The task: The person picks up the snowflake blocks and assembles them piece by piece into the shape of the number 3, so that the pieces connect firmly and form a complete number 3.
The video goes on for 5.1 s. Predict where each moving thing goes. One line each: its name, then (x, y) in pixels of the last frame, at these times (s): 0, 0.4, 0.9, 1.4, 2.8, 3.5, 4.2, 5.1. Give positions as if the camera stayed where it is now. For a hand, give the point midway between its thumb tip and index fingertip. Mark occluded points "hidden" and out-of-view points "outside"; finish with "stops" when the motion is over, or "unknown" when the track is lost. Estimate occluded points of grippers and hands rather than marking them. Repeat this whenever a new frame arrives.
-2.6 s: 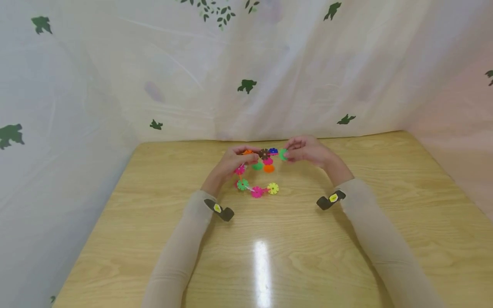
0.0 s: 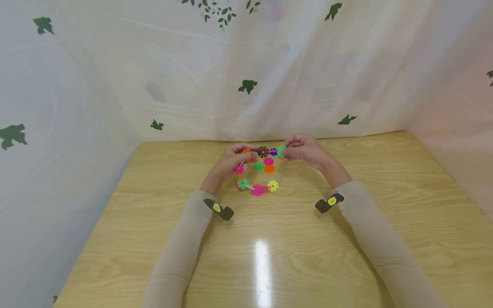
multicolored snowflake block chain: (240, 169) (240, 169) (240, 170) (240, 170) (240, 170) (240, 178) (241, 182) (236, 180)
green snowflake block: (281, 151) (282, 151) (283, 153) (281, 151) (278, 153) (276, 151) (274, 155) (272, 157)
left hand: (258, 152) (258, 152) (259, 153) (258, 152) (259, 151) (264, 155) (265, 156) (265, 159)
right hand: (284, 150) (284, 149) (285, 151) (284, 150) (280, 149) (278, 149) (276, 152) (274, 155)

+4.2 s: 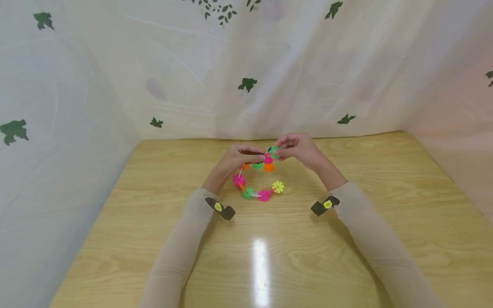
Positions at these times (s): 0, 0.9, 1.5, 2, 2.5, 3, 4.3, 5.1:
multicolored snowflake block chain: (240, 180) (235, 178) (236, 180) (236, 173) (228, 167) (227, 152) (216, 149) (215, 145)
green snowflake block: (273, 153) (271, 156) (276, 162) (278, 161) (267, 159) (260, 160) (233, 180) (228, 182)
left hand: (264, 155) (264, 157) (268, 160) (252, 140) (242, 148) (243, 156) (229, 164) (226, 166)
right hand: (276, 150) (273, 153) (273, 158) (276, 156) (265, 154) (258, 154) (241, 174) (238, 180)

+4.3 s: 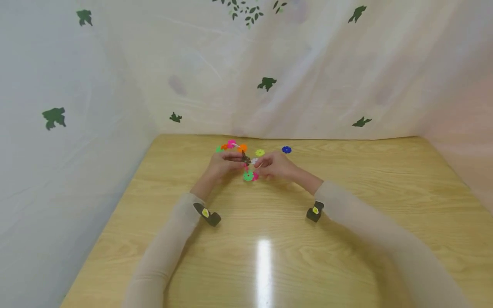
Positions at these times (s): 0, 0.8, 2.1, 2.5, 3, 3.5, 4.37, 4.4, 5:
multicolored snowflake block chain: (233, 145) (232, 142) (259, 134) stops
green snowflake block: (248, 176) (243, 178) (271, 173) (273, 174) (273, 173) (275, 172) (271, 173) stops
pink snowflake block: (255, 177) (253, 176) (281, 149) (278, 151) stops
left hand: (245, 161) (242, 162) (270, 155) stops
right hand: (257, 171) (252, 177) (279, 149) (278, 150) (279, 150) (279, 150) (283, 156) (282, 156) (285, 161)

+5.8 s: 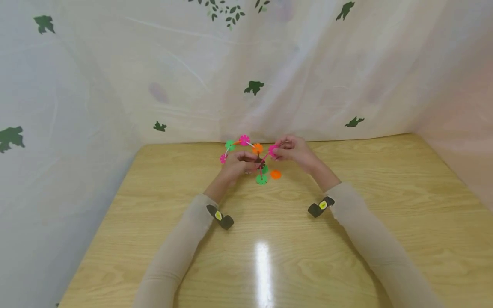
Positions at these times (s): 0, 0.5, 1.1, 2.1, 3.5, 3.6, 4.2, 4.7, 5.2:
multicolored snowflake block chain: (244, 141) (246, 141) (248, 141) (245, 140) (239, 170) stops
green snowflake block: (262, 180) (262, 181) (262, 181) (265, 178) (268, 192) stops
pink snowflake block: (266, 158) (267, 159) (267, 160) (266, 159) (258, 171) stops
pink snowflake block: (273, 151) (273, 151) (272, 152) (271, 150) (259, 162) stops
right hand: (275, 149) (274, 149) (273, 150) (273, 147) (261, 160) (261, 160) (270, 155) (276, 171) (276, 176)

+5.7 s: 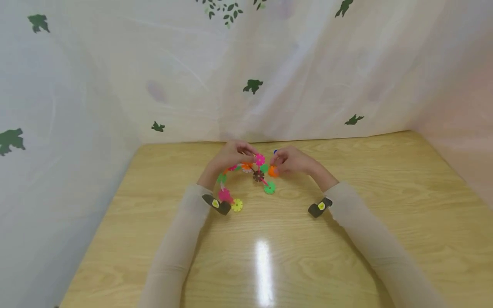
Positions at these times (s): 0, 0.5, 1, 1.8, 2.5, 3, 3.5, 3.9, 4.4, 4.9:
orange snowflake block: (273, 171) (270, 157) (270, 153) (269, 156) (271, 157) (265, 156) stops
green snowflake block: (264, 168) (264, 168) (264, 168) (264, 168) (264, 168) (264, 168) (264, 168) (266, 170) (272, 158) (270, 148)
right hand: (276, 168) (272, 155) (272, 153) (271, 154) (271, 156) (272, 155) (265, 168) (267, 171) (272, 157) (272, 146)

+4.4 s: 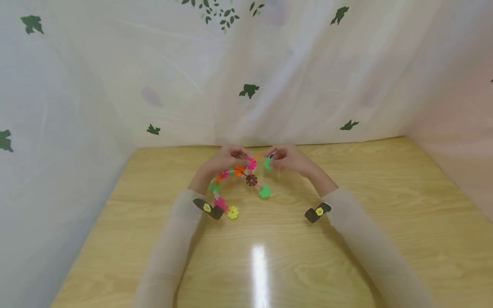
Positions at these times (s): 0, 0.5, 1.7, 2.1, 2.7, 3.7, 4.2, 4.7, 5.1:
multicolored snowflake block chain: (233, 173) (232, 173) (232, 173) (237, 175) (235, 177) (235, 177) (234, 176) (236, 177) (237, 186)
green snowflake block: (264, 192) (265, 192) (264, 192) (270, 192) (268, 196) (268, 194) (269, 193) (271, 194) (275, 199)
pink snowflake block: (251, 172) (252, 172) (252, 172) (256, 173) (255, 176) (254, 177) (254, 175) (256, 176) (256, 184)
pink snowflake block: (252, 163) (253, 164) (253, 163) (256, 165) (255, 168) (255, 168) (254, 167) (256, 167) (254, 175)
orange snowflake block: (258, 157) (258, 158) (258, 158) (261, 159) (261, 162) (260, 162) (258, 161) (260, 161) (257, 168)
green snowflake block: (268, 163) (265, 152) (264, 154) (266, 155) (266, 158) (265, 158) (263, 155) (264, 156) (262, 160)
right hand: (268, 161) (268, 150) (266, 151) (268, 148) (276, 155) (278, 155) (275, 152) (275, 153) (271, 156)

